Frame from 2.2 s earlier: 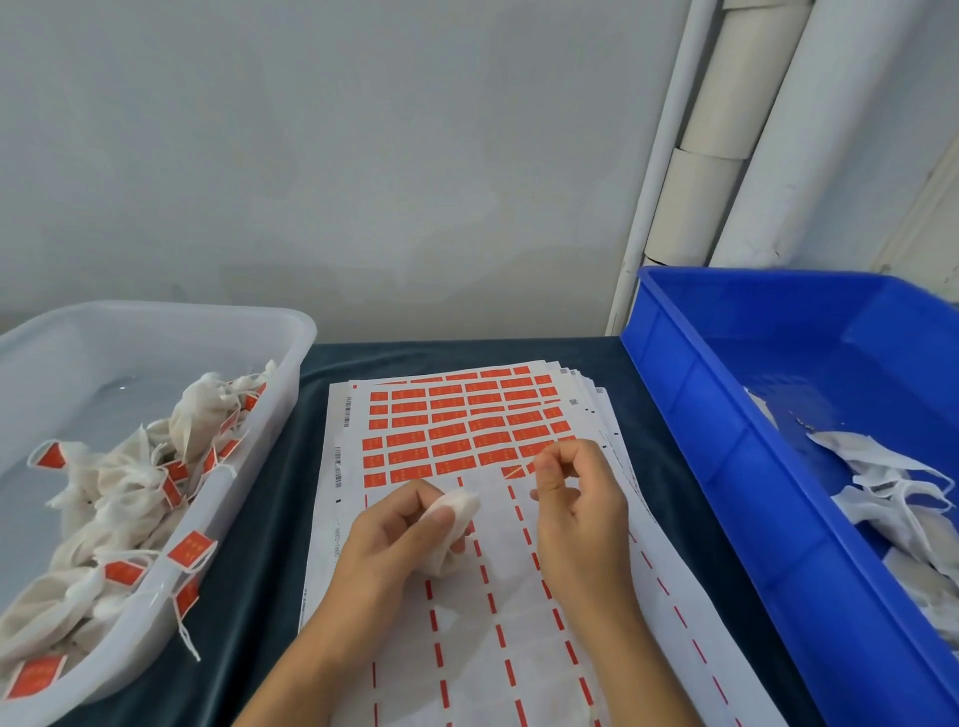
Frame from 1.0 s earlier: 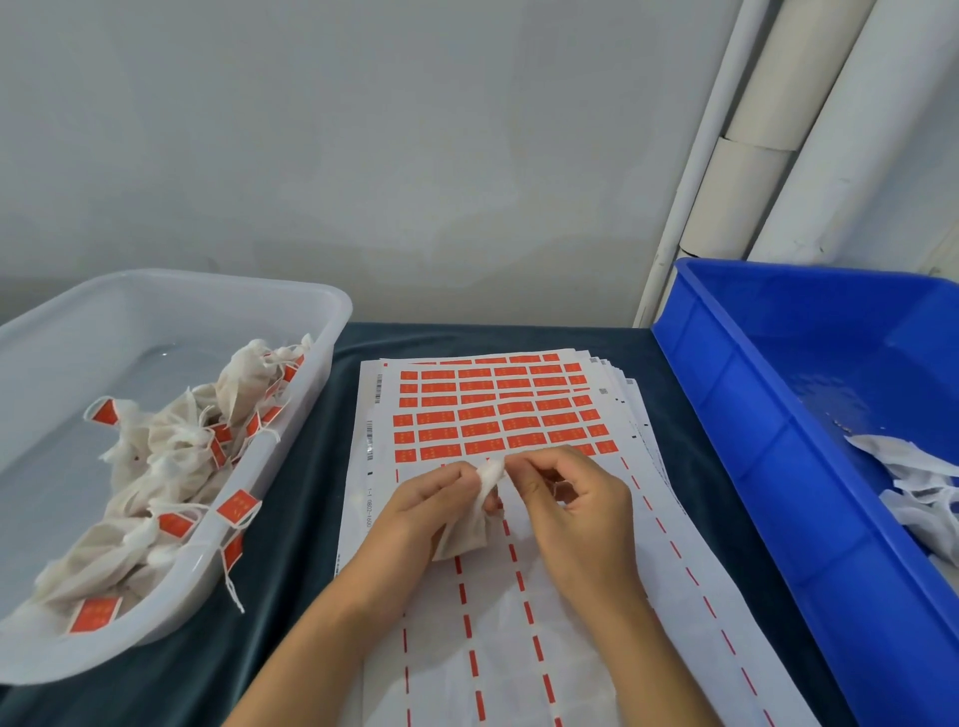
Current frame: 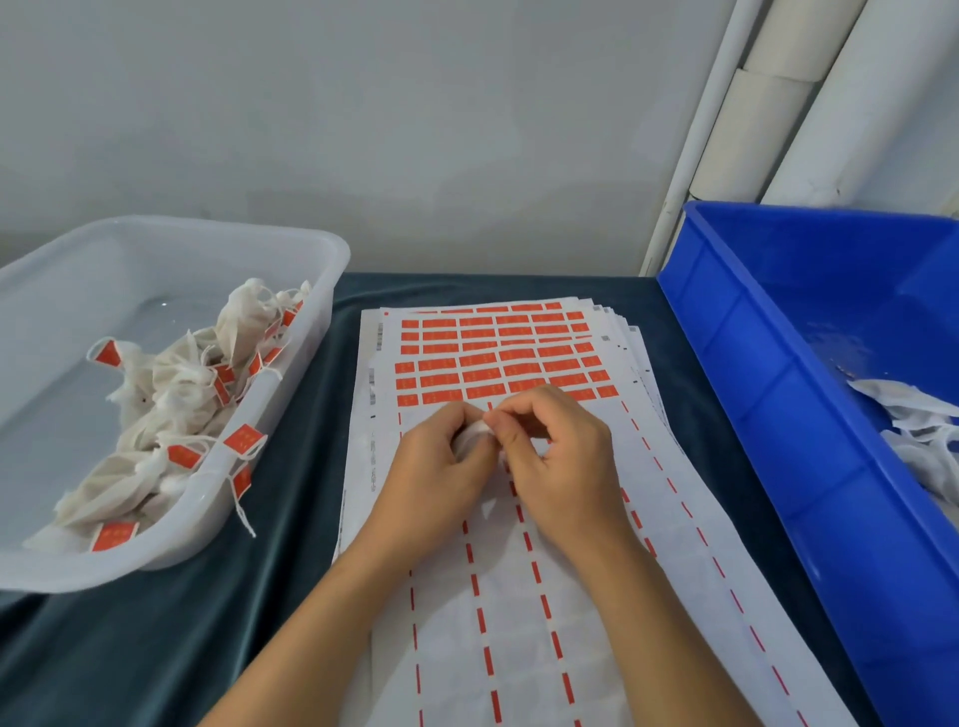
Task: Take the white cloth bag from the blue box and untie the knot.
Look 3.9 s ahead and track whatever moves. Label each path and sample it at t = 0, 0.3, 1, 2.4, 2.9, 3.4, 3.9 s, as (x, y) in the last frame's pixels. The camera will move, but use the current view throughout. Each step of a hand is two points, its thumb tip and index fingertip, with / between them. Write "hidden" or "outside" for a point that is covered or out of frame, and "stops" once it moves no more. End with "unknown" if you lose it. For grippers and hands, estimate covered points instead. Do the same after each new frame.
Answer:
white cloth drawstring bag: (474, 438) (484, 443) (489, 436) (477, 414) (479, 417) (481, 421) (483, 424)
left hand: (490, 426)/(501, 439) (496, 431)/(503, 442) (506, 425)/(513, 432) (481, 402)/(499, 439) (477, 411)/(495, 441) (490, 416)/(504, 442) (483, 413)/(511, 414)
right hand: (494, 414)/(497, 413) (504, 405)/(501, 407) (502, 418)/(495, 419) (501, 424)/(496, 409) (488, 428)/(503, 413) (488, 432)/(500, 426) (519, 408)/(516, 417)

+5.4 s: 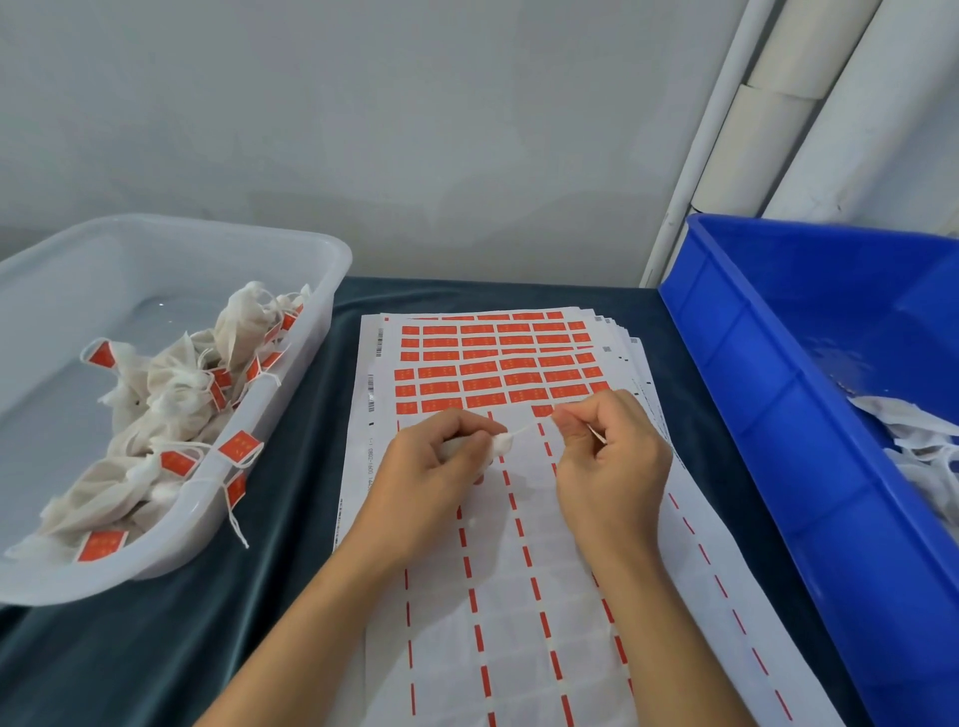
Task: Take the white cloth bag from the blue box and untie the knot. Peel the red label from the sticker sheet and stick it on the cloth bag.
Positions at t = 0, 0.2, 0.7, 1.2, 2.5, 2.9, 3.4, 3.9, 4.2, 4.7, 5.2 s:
white cloth drawstring bag: (491, 445) (493, 448) (488, 503) (495, 489) (499, 498) (503, 501) (499, 505) stops
left hand: (490, 427)/(507, 429) (485, 433)/(511, 431) (507, 435)/(510, 445) (491, 422)/(498, 433) (507, 436)/(513, 446) (512, 439)/(516, 448) (511, 439)/(515, 442) (515, 440)/(517, 437) (515, 439)/(516, 434) (511, 441)/(513, 451) (511, 441)/(514, 451)
right hand: (558, 411)/(567, 419) (562, 403)/(566, 412) (587, 386)/(582, 383) (518, 390)/(545, 382) (528, 374)/(555, 368) (509, 383)/(526, 357) (523, 391)/(568, 384) (525, 384)/(550, 394) (529, 386)/(552, 408) (537, 395)/(549, 412) (536, 396)/(548, 412)

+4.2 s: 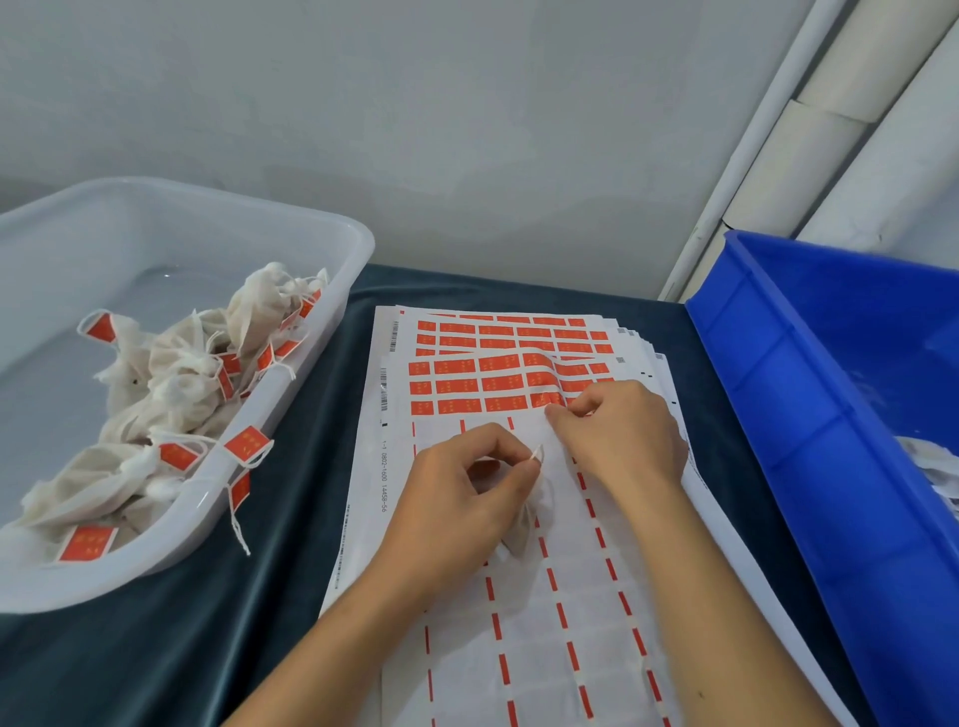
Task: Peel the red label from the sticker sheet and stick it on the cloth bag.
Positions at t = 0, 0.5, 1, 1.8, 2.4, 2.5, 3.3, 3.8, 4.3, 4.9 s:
red sticker label: hidden hidden hidden hidden hidden hidden (586, 416) (628, 397) (654, 382) (581, 391)
left hand: (539, 457)/(542, 452) (535, 458)/(537, 470) (535, 459)/(538, 470) (534, 458)/(537, 469) (533, 457)/(536, 470) (533, 457)/(536, 469) (533, 457)/(534, 468) (528, 455)/(531, 467) (527, 450)/(535, 457) (515, 435)/(530, 448)
right hand: (551, 397)/(572, 422) (558, 407)/(570, 427) (558, 409)/(568, 427) (550, 409)/(564, 413) (554, 413)/(568, 408) (552, 414)/(566, 410) (574, 399)/(584, 411) (653, 392)/(638, 401) (676, 379)/(661, 380) (587, 421)/(573, 408)

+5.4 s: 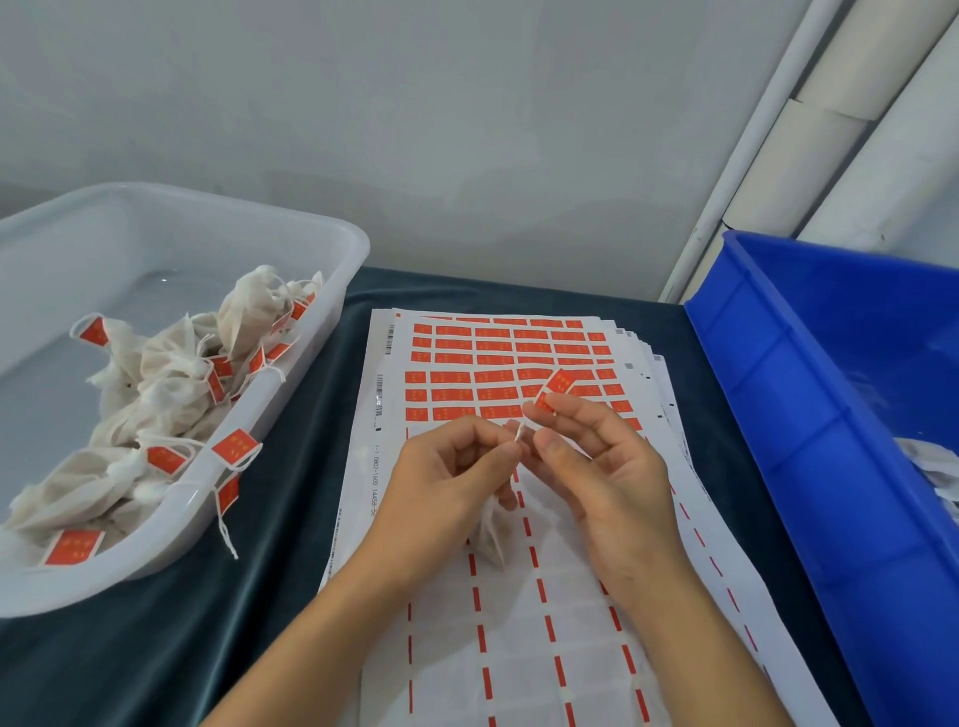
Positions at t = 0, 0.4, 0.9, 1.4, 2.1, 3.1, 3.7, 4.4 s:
white cloth drawstring bag: (489, 532) (475, 550) hidden hidden hidden hidden (462, 458) (466, 457)
red sticker label: (554, 390) (565, 386) (586, 390) (564, 419) (531, 441) (518, 443) (510, 450) (512, 454)
left hand: (518, 441)/(533, 456) (522, 442)/(538, 457) (514, 443)/(530, 454) (501, 438)/(515, 456) (508, 436)/(521, 461) (507, 438)/(517, 459) (508, 441)/(508, 464) (511, 442)/(515, 458)
right hand: (545, 437)/(547, 396) (547, 437)/(559, 391) (570, 423)/(585, 395) (567, 425)/(574, 403) (533, 438)/(528, 434) (559, 431)/(543, 411) (534, 440)/(513, 460) (547, 434)/(529, 443)

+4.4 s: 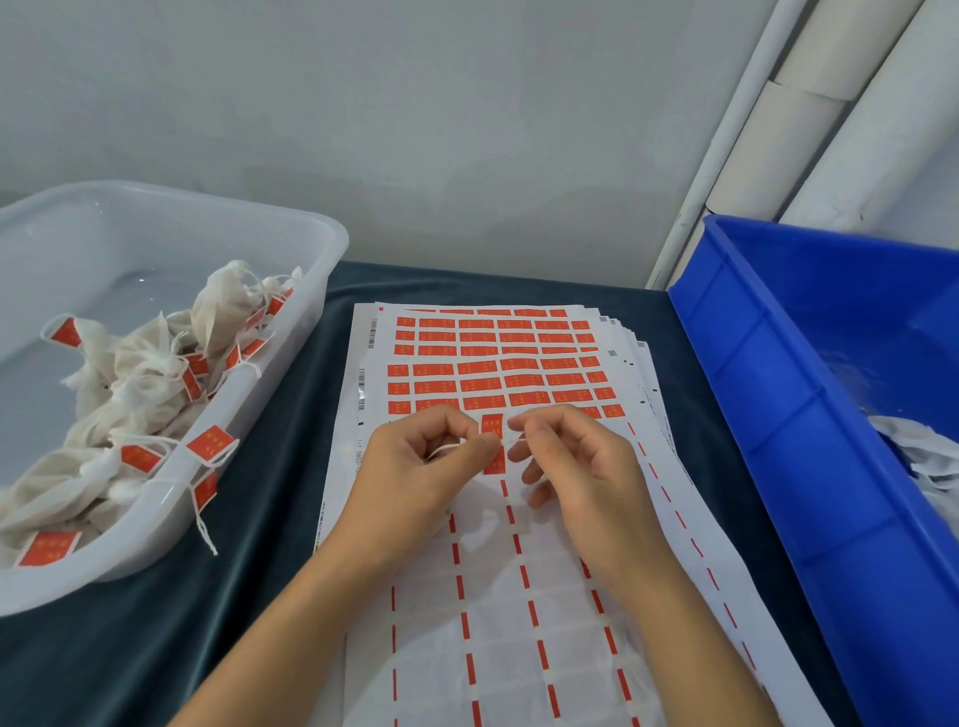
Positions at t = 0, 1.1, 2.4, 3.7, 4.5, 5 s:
red sticker label: (493, 444) (511, 439) (506, 456) (501, 450) (504, 457) (513, 466)
left hand: (492, 432)/(496, 447) (515, 453)/(507, 449) (495, 433)/(500, 439) (487, 431)/(500, 452) (495, 437)/(502, 452) (496, 451)/(501, 460)
right hand: (526, 422)/(509, 431) (521, 432)/(512, 443) (522, 428)/(517, 433) (499, 451)/(493, 439) (510, 448)/(500, 445) (512, 447)/(503, 455)

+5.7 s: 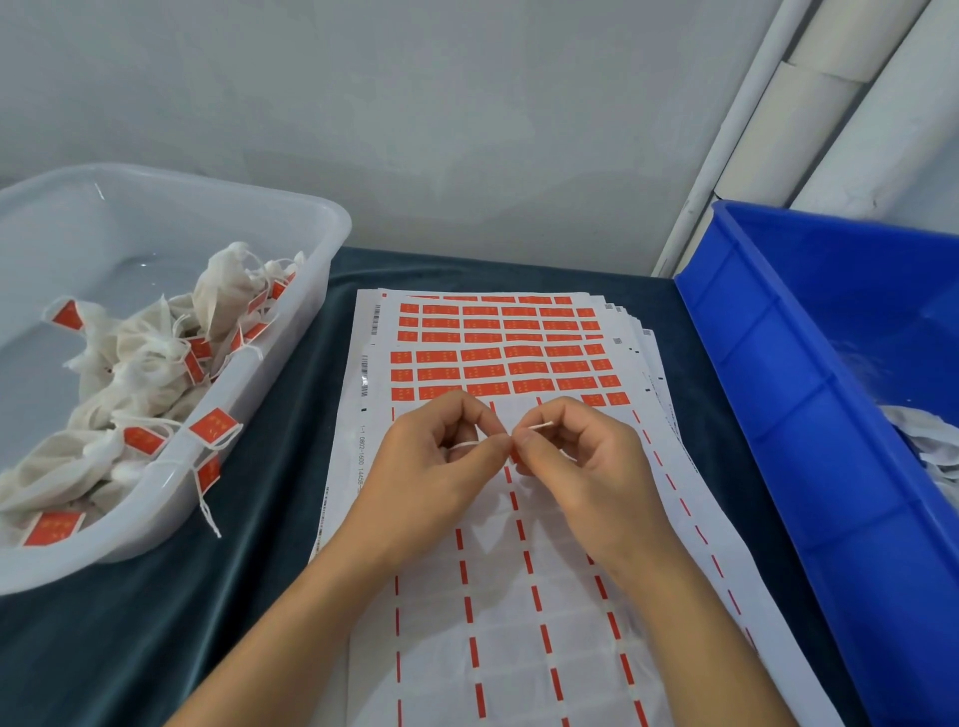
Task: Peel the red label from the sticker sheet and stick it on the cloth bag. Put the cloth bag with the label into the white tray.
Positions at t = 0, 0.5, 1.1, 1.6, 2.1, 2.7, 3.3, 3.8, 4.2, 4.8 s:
white cloth drawstring bag: (466, 445) (470, 444) (469, 439) (437, 464) (298, 404) (228, 302) (222, 301) (222, 301) hidden hidden
red sticker label: (515, 453) (510, 453) (512, 445) (517, 433) (281, 412) hidden hidden hidden hidden hidden
left hand: (502, 433)/(506, 442) (496, 434)/(507, 454) (499, 427)/(506, 441) (486, 455)/(458, 447) (249, 403)/(271, 386) (186, 351)/(212, 342) (447, 412)/(480, 367) (570, 431)/(593, 406) (691, 474)/(721, 384) (745, 549)/(775, 485)
right hand: (514, 432)/(508, 434) (510, 437)/(505, 442) (514, 427)/(507, 430) (516, 421)/(507, 409) (270, 432)/(261, 403) (204, 354)/(188, 342) (443, 415)/(426, 368) (581, 464)/(549, 445) (890, 345)/(845, 357) (851, 435)/(849, 451)

